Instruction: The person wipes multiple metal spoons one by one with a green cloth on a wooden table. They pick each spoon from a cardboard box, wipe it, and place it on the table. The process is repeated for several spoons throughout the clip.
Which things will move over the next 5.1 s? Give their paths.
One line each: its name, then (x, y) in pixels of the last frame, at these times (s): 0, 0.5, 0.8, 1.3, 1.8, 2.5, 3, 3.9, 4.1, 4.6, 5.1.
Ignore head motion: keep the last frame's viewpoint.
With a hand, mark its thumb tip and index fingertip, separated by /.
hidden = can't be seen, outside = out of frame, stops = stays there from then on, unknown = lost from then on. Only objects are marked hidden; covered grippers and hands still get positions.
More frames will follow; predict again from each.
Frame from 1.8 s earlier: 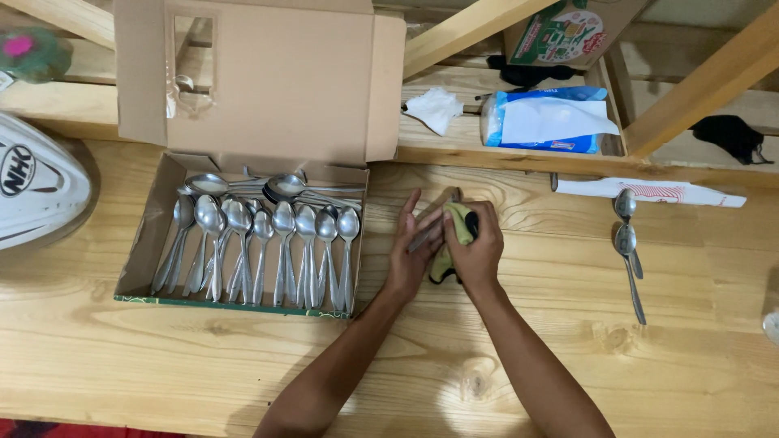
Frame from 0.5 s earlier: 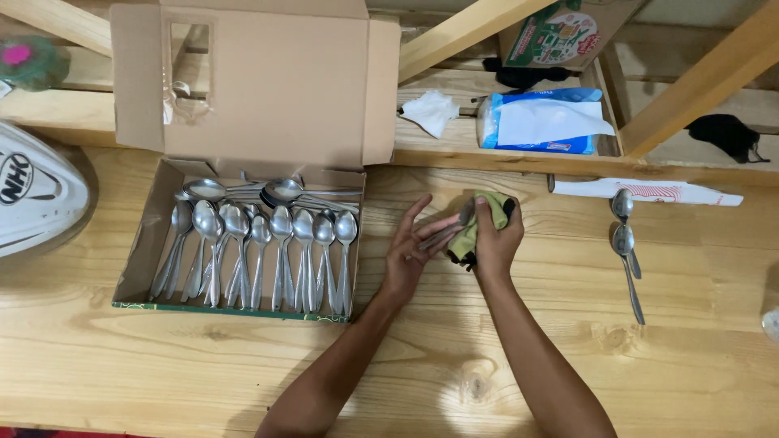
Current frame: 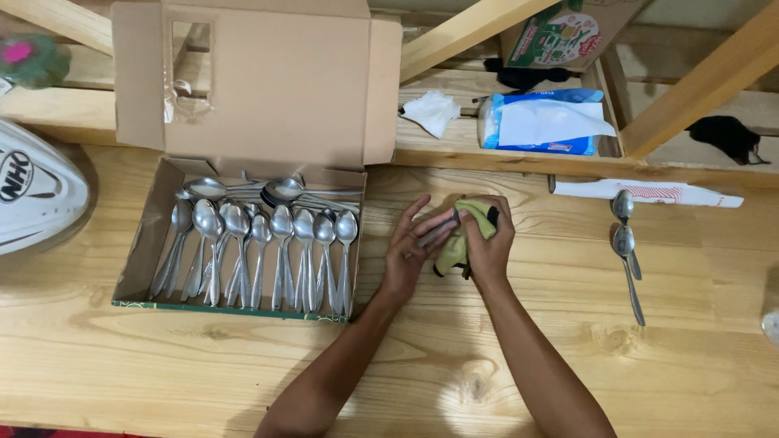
metal spoon: (446, 227) (450, 232) (453, 234) (459, 219) (446, 215) (443, 218) (430, 209) (436, 203) (437, 206) (438, 221) (441, 210)
green cloth with black trim: (465, 236) (481, 229) (482, 231) (482, 225) (469, 226) (458, 232) (441, 248) (446, 241) (459, 235) (449, 237) (451, 237)
left hand: (419, 252)/(425, 196) (419, 259)/(435, 203) (421, 260)/(442, 209) (436, 262)/(442, 203) (431, 249)/(425, 192) (428, 254)/(421, 192) (424, 245)/(391, 190) (401, 219)/(421, 192) (399, 219)/(418, 195) (419, 235)/(413, 192) (425, 237)/(434, 198)
right hand: (461, 210)/(468, 203) (484, 201)/(489, 202) (490, 199)/(495, 201) (480, 203)/(496, 196) (474, 200)/(489, 190) (461, 207)/(469, 198) (428, 227)/(437, 215) (449, 215)/(454, 203) (468, 208)/(477, 204) (444, 213)/(457, 203) (447, 212)/(461, 204)

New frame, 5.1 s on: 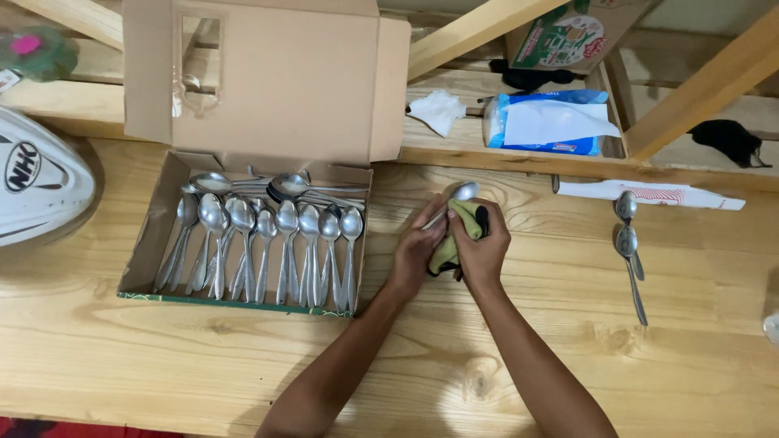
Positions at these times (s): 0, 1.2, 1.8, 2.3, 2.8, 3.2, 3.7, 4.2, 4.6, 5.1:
metal spoon: (447, 209) (434, 212) (438, 219) (442, 222) (440, 222) (437, 222) (437, 218) (457, 221) (459, 222) (452, 221)
green cloth with black trim: (456, 236) (431, 264) (437, 256) (471, 232) (463, 232) (463, 234) (466, 234) (480, 228) stops
left hand: (431, 236)/(439, 198) (389, 218)/(419, 188) (404, 217)/(421, 189) (420, 242)/(418, 187) (418, 241)/(416, 186) (415, 241)/(412, 189) (411, 240)/(406, 191) (433, 240)/(438, 201) (451, 249)/(450, 204) (435, 249)/(435, 198)
right hand: (452, 211)/(467, 203) (420, 240)/(422, 229) (426, 229)/(435, 225) (475, 204)/(486, 202) (463, 210)/(476, 206) (466, 214)/(478, 208) (472, 215)/(485, 195) (485, 206)/(504, 203) (487, 206)/(503, 209) (484, 207)/(500, 199)

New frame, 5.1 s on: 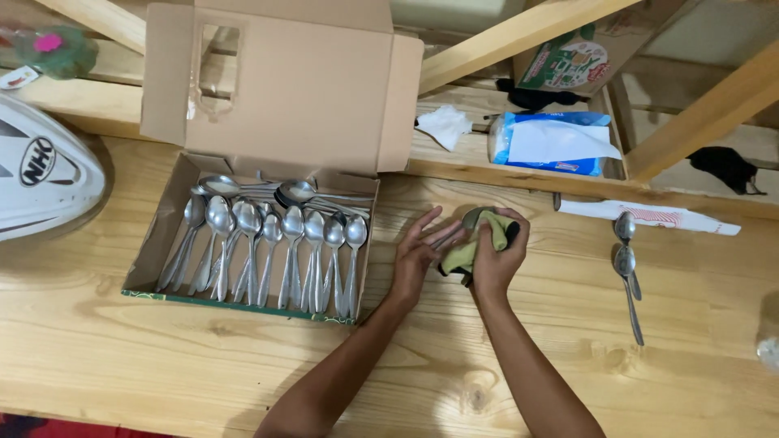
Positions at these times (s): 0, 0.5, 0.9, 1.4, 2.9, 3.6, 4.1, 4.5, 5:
metal spoon: (454, 232) (457, 230) (459, 231) (457, 235) (455, 229) (448, 224) (436, 218) (446, 220) (454, 225)
green cloth with black trim: (476, 242) (479, 242) (471, 251) (476, 242) (480, 238) (456, 246) (428, 271) (445, 252) (475, 233)
left hand: (436, 259)/(438, 209) (433, 259)/(440, 214) (432, 262)/(440, 220) (435, 263)/(447, 224) (430, 254)/(426, 206) (419, 235)/(418, 203) (376, 215)/(410, 201) (426, 234)/(417, 204) (426, 251)/(422, 206)
right hand: (485, 220)/(501, 213) (488, 225)/(503, 213) (480, 233)/(484, 227) (482, 218)/(495, 222) (485, 224)/(497, 223) (447, 227)/(462, 230) (409, 252)/(414, 247) (439, 226)/(454, 227) (486, 214)/(501, 210)

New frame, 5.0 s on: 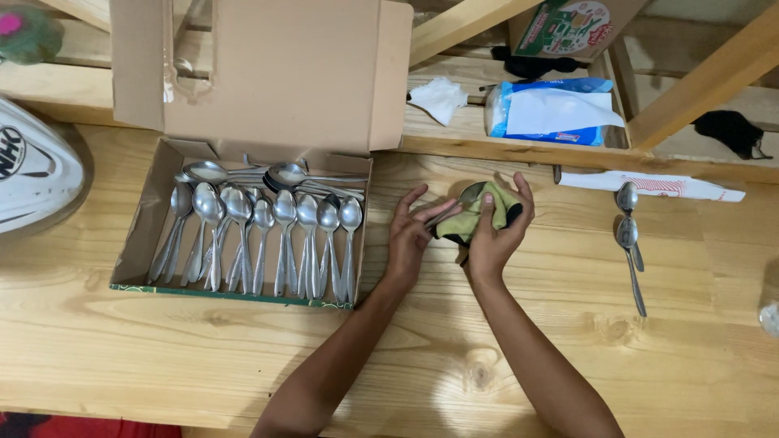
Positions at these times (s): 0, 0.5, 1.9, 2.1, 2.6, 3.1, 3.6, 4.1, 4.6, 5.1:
metal spoon: (454, 207) (461, 203) (451, 221) (445, 220) (434, 211) (435, 211) (431, 212) (441, 211) (390, 228) (249, 217)
green cloth with black trim: (476, 214) (483, 221) (468, 225) (464, 229) (450, 239) (433, 258) (434, 267) (447, 274) (407, 296) (315, 296)
left hand: (426, 234)/(420, 188) (438, 223)/(419, 186) (445, 229)/(424, 181) (445, 226)/(421, 182) (401, 211)/(415, 184) (391, 206)/(414, 185) (388, 205)/(412, 185) (426, 205)/(430, 176) (393, 180)/(391, 142) (251, 160)/(260, 145)
right hand: (487, 194)/(502, 189) (491, 188)/(504, 185) (462, 209)/(471, 189) (460, 209)/(464, 196) (440, 219)/(444, 205) (421, 239)/(423, 227) (421, 249)/(414, 224) (426, 257)/(422, 239) (382, 286)/(377, 268) (289, 281)/(275, 260)

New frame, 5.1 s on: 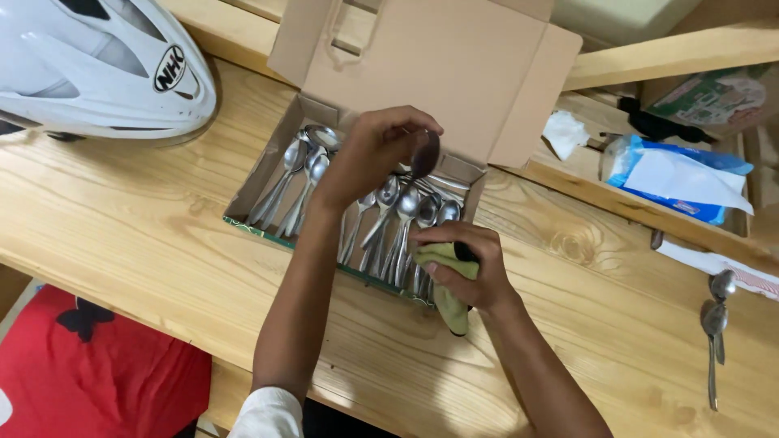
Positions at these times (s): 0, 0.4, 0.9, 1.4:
metal spoon: (403, 190) (319, 175) (298, 184) (300, 187)
green cloth with black trim: (449, 281) (422, 270) (418, 268) (417, 265)
left hand: (423, 138)/(442, 127) (332, 125)/(343, 112) (305, 138)/(319, 133) (306, 147)/(318, 143)
right hand: (429, 260)/(417, 236) (400, 248)/(388, 232) (398, 246)/(388, 230) (398, 240)/(386, 226)

